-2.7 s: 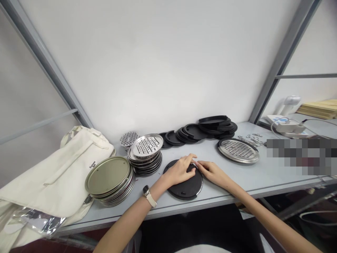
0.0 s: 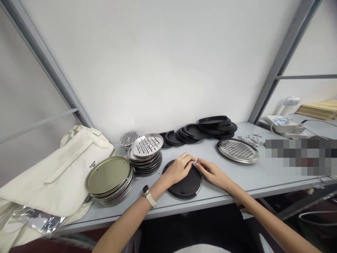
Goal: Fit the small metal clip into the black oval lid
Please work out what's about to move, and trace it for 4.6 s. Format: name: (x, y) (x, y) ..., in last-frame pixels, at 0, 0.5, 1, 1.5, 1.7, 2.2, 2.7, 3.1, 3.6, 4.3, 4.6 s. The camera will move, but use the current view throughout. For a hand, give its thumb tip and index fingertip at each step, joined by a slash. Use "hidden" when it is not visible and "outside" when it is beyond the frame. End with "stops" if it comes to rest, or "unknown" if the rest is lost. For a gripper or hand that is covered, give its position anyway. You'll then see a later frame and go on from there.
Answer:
left hand: (192, 162)/(197, 163) (190, 163)/(188, 164) (192, 170)/(188, 170) (193, 170)/(188, 169) (193, 170)/(189, 167) (194, 169)/(192, 165) (194, 170)/(192, 166) (194, 170)/(191, 166) (192, 167)/(192, 167) (192, 170)/(189, 169) (194, 172)/(190, 172)

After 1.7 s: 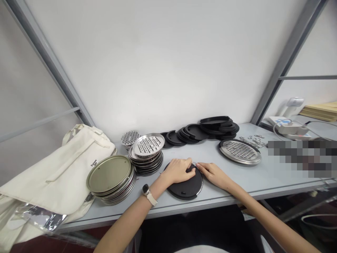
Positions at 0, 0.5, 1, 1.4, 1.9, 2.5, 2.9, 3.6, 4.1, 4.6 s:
right hand: (197, 164)/(200, 175) (197, 165)/(199, 174) (197, 165)/(199, 175) (197, 165)/(201, 175) (198, 163)/(203, 173) (199, 163)/(203, 171) (197, 166)/(200, 176) (199, 168)/(203, 179) stops

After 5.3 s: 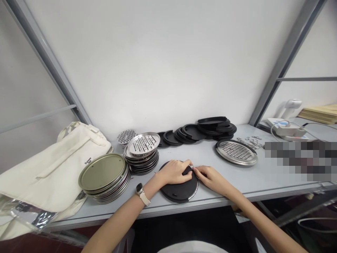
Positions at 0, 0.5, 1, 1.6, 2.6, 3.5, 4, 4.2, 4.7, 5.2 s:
left hand: (191, 173)/(191, 166) (191, 173)/(191, 167) (191, 174)/(191, 167) (190, 173)/(190, 169) (191, 174)/(188, 171) (191, 171)/(196, 166) stops
right hand: (193, 169)/(198, 180) (194, 169)/(198, 178) (194, 169)/(196, 179) (194, 169)/(198, 178) (196, 166)/(200, 175) (195, 169)/(195, 177) stops

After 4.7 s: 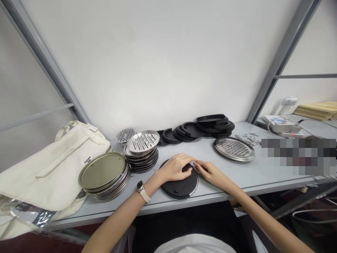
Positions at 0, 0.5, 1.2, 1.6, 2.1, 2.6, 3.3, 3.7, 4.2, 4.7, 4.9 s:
right hand: (195, 164)/(192, 171) (194, 164)/(195, 171) (196, 162)/(200, 170) (196, 162)/(200, 170) (195, 164)/(198, 171) (194, 165)/(200, 174) (194, 165)/(198, 174) stops

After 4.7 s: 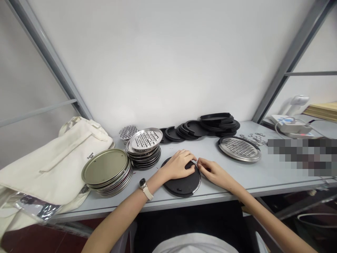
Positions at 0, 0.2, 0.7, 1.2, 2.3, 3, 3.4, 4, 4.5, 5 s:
right hand: (198, 165)/(201, 171) (199, 165)/(201, 171) (197, 163)/(197, 169) (197, 163)/(198, 171) (198, 162)/(200, 170) (198, 163)/(198, 170) (198, 163)/(199, 170) (198, 162)/(197, 169) (198, 163)/(196, 168) (197, 164)/(194, 168)

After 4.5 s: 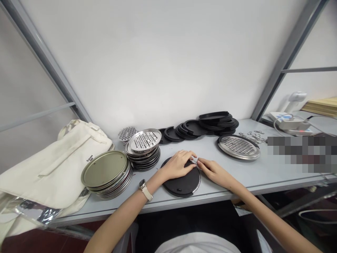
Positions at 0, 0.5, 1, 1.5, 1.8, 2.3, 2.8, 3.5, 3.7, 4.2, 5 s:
left hand: (196, 166)/(197, 160) (196, 165)/(197, 161) (196, 166)/(197, 161) (196, 166)/(198, 161) (196, 166)/(198, 161) (194, 165)/(199, 160) (193, 162)/(197, 162) (189, 159)/(191, 160) (191, 161)/(192, 160) (195, 165)/(194, 159) (194, 164)/(194, 160)
right hand: (197, 162)/(195, 168) (197, 164)/(194, 168) (197, 163)/(194, 168) (197, 162)/(198, 169) (197, 162)/(199, 169) (200, 159)/(204, 166) (199, 161)/(201, 167) (197, 163)/(200, 170) stops

